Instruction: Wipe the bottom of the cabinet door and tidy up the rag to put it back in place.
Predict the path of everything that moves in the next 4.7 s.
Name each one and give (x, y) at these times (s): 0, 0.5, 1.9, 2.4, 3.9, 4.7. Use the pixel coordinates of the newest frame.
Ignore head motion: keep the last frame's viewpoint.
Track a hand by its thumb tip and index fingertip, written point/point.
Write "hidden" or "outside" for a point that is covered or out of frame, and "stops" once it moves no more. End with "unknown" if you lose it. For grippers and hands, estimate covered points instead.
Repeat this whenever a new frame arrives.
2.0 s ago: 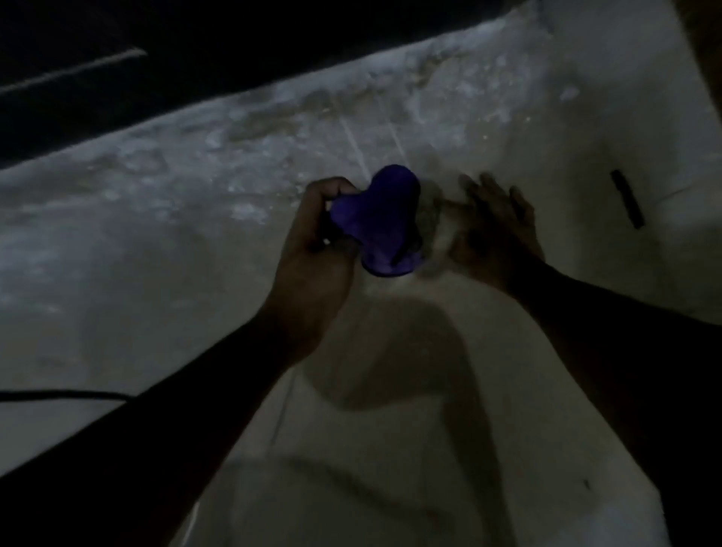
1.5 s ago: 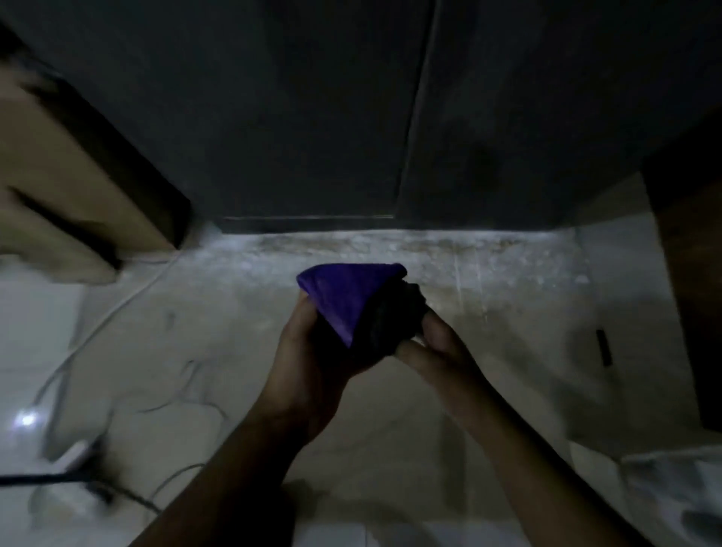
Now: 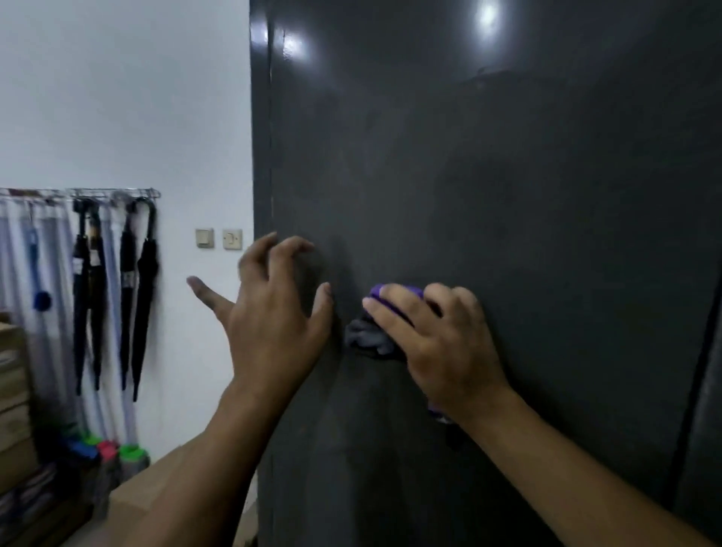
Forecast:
purple and grey rag: (393, 327) (347, 249) (310, 256) (329, 128) outside outside
left hand: (325, 285)/(302, 249) (264, 276)/(266, 242) (256, 243)/(248, 169) (264, 197)/(254, 147) (483, 277)/(509, 227) (554, 214)/(583, 171)
right hand: (398, 315)/(376, 292) (336, 198)/(325, 170) (302, 264)/(290, 250) (321, 114)/(312, 91) outside outside

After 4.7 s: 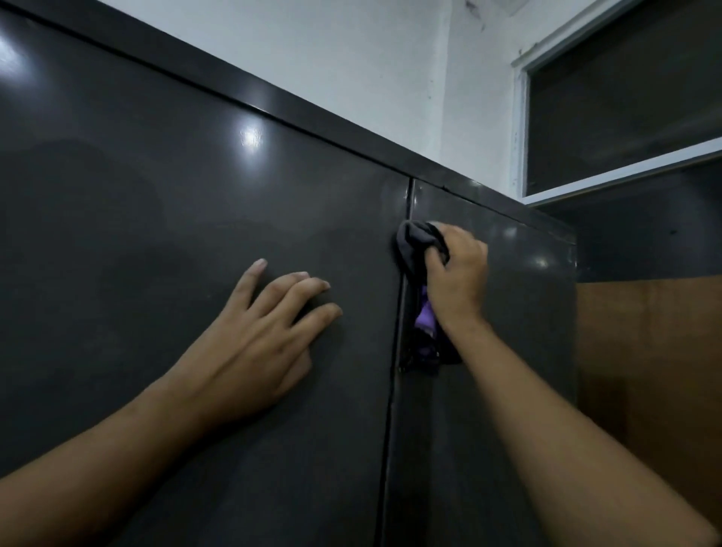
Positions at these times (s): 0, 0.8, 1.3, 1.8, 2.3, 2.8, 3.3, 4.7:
purple and grey rag: (422, 288) (477, 290) (437, 331) (413, 234) (413, 266) (374, 279) (336, 275) (511, 273)
left hand: (299, 348)/(319, 311) (370, 315)/(364, 281) (369, 314)/(364, 283) (365, 304)/(370, 277) (318, 296)/(315, 267) (312, 297)/(308, 273) (299, 312)/(306, 285) (475, 329)/(479, 302)
right hand: (431, 250)/(426, 227) (494, 254)/(500, 240) (435, 302)/(425, 286) (420, 209)/(419, 190) (419, 231)/(415, 214) (376, 238)/(365, 220) (316, 236)/(305, 218) (525, 241)/(524, 229)

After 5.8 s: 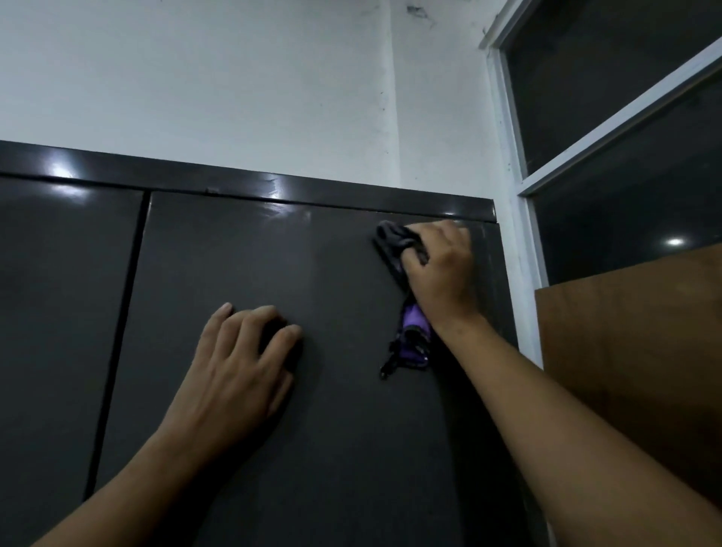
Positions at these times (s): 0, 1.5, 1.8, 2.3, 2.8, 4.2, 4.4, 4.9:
purple and grey rag: (406, 295) (288, 278) (157, 435) (10, 422) outside outside hidden hidden
left hand: (285, 367)/(289, 330) (136, 353)/(147, 317) outside/(30, 355) outside outside outside outside unknown
right hand: (413, 250)/(409, 233) (277, 224)/(280, 216) (125, 403)/(120, 387) (3, 351)/(19, 335) outside outside unknown

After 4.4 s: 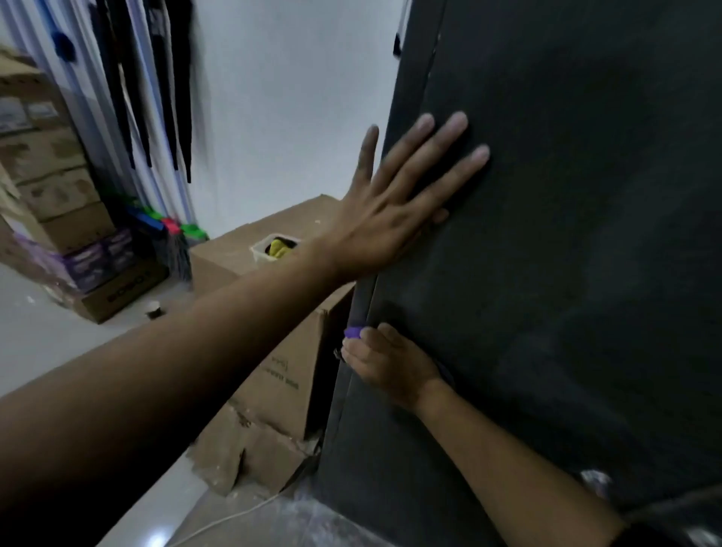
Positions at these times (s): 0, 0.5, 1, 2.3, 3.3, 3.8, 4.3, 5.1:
purple and grey rag: (363, 344) (359, 375) (356, 401) (592, 402) outside outside outside outside
left hand: (436, 198)/(458, 147) (378, 301)/(426, 281) (381, 298)/(425, 283) (450, 352)/(492, 341) outside outside outside outside
right hand: (365, 350)/(352, 349) (355, 363)/(345, 350) (360, 406)/(362, 411) (583, 401)/(565, 368) outside unknown

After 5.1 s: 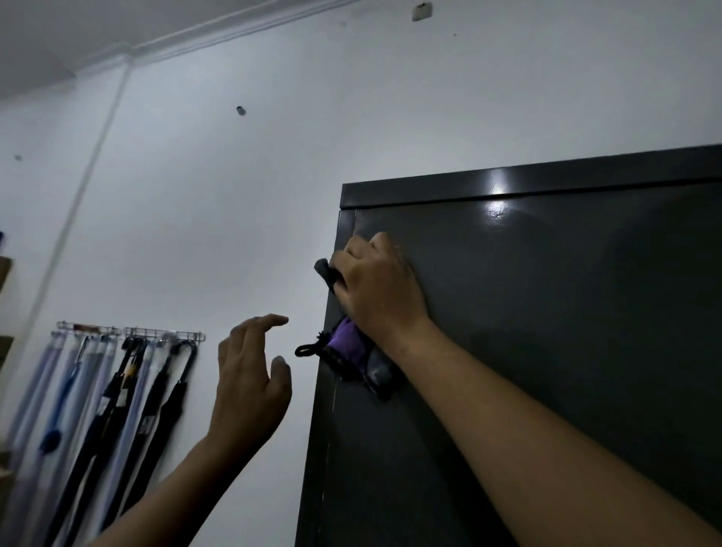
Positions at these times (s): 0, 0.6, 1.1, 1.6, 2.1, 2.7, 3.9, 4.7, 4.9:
purple and grey rag: (350, 329) (337, 395) (259, 442) outside outside outside outside outside outside
left hand: (278, 363)/(288, 322) (308, 381)/(315, 328) (261, 411)/(271, 355) (205, 519)/outside outside outside outside outside outside
right hand: (343, 281)/(346, 276) (319, 353)/(298, 305) (290, 429)/(285, 345) (250, 523)/outside outside outside outside outside outside

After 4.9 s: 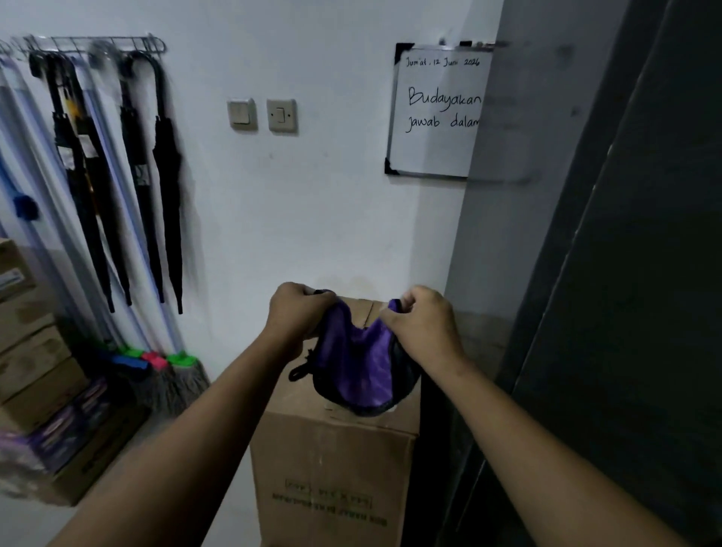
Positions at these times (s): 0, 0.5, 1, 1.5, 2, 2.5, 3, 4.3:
purple and grey rag: (359, 359) (350, 338) (355, 325) (349, 341) (357, 338) (368, 339) (377, 372) (384, 381)
left hand: (332, 299)/(326, 310) (359, 327)/(355, 303) (341, 303)/(350, 297) (344, 335)/(333, 321) (333, 342)/(341, 321) (358, 321)/(357, 321) (390, 352)/(388, 340) (380, 371)/(386, 361)
right hand: (385, 309)/(402, 316) (366, 318)/(352, 299) (358, 332)/(368, 313) (354, 332)/(359, 305) (363, 348)/(377, 311) (373, 340)/(389, 344) (376, 373)/(396, 380) (380, 387)/(397, 367)

